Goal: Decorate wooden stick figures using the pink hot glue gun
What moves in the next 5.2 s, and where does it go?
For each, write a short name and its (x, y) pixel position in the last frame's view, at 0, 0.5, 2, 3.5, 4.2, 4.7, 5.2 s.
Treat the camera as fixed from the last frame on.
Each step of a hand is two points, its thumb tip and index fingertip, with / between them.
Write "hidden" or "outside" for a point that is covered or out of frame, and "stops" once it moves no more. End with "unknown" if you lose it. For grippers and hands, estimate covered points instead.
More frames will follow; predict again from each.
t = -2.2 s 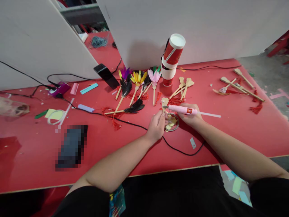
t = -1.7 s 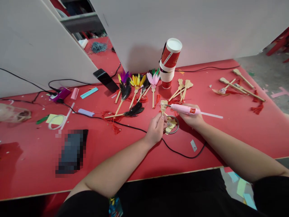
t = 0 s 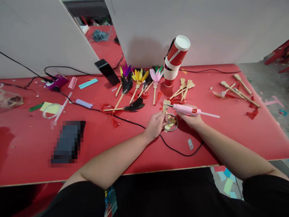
pink hot glue gun: (187, 110) (187, 109) (188, 109) (193, 105) (193, 103) (195, 106) (193, 102)
left hand: (168, 112)/(165, 121) (167, 112)/(165, 118) (166, 116)/(165, 119) (168, 115)/(168, 119) (167, 118)/(171, 115) (164, 113)/(167, 116) (163, 113)/(165, 115)
right hand: (173, 112)/(176, 112) (174, 110)/(175, 108) (174, 111)/(176, 112) (181, 107)/(187, 115) (185, 105)/(182, 109) (188, 111)/(185, 112) (186, 107)/(185, 109)

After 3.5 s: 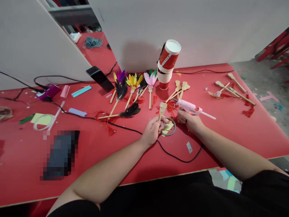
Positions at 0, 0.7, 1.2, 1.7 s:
right hand: (177, 109)/(183, 117) (180, 108)/(178, 111) (183, 114)/(182, 114) (181, 110)/(181, 112)

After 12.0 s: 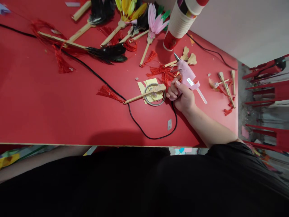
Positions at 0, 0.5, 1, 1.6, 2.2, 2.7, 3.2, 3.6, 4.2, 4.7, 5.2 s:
pink hot glue gun: (186, 74) (188, 73) (185, 73) (189, 77) (179, 86) (179, 85) (185, 82) (182, 82) (182, 80) (186, 80) (186, 81)
wooden stick figure with red tassel: (147, 94) (147, 94) (151, 86) (156, 77) (157, 73) stops
right hand: (174, 77)/(175, 84) (174, 77)/(175, 84) (176, 77)/(175, 81) (177, 78)/(175, 84) (168, 85)/(172, 93) (168, 85)/(165, 85) (171, 85)/(166, 78) (169, 84)/(164, 77) (170, 83)/(165, 77) (173, 80)/(168, 76) (173, 80)/(168, 78)

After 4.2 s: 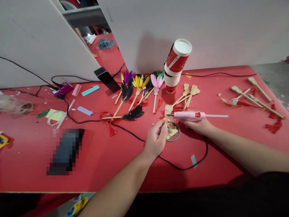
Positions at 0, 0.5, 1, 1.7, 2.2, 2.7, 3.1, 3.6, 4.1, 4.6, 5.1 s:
right hand: (179, 121)/(174, 116) (181, 117)/(176, 113) (181, 118)/(177, 115) (180, 119)/(175, 112) (179, 119)/(176, 114) (180, 119)/(176, 113) (180, 120)/(176, 116) (180, 120)/(176, 113) (179, 121)/(181, 123) stops

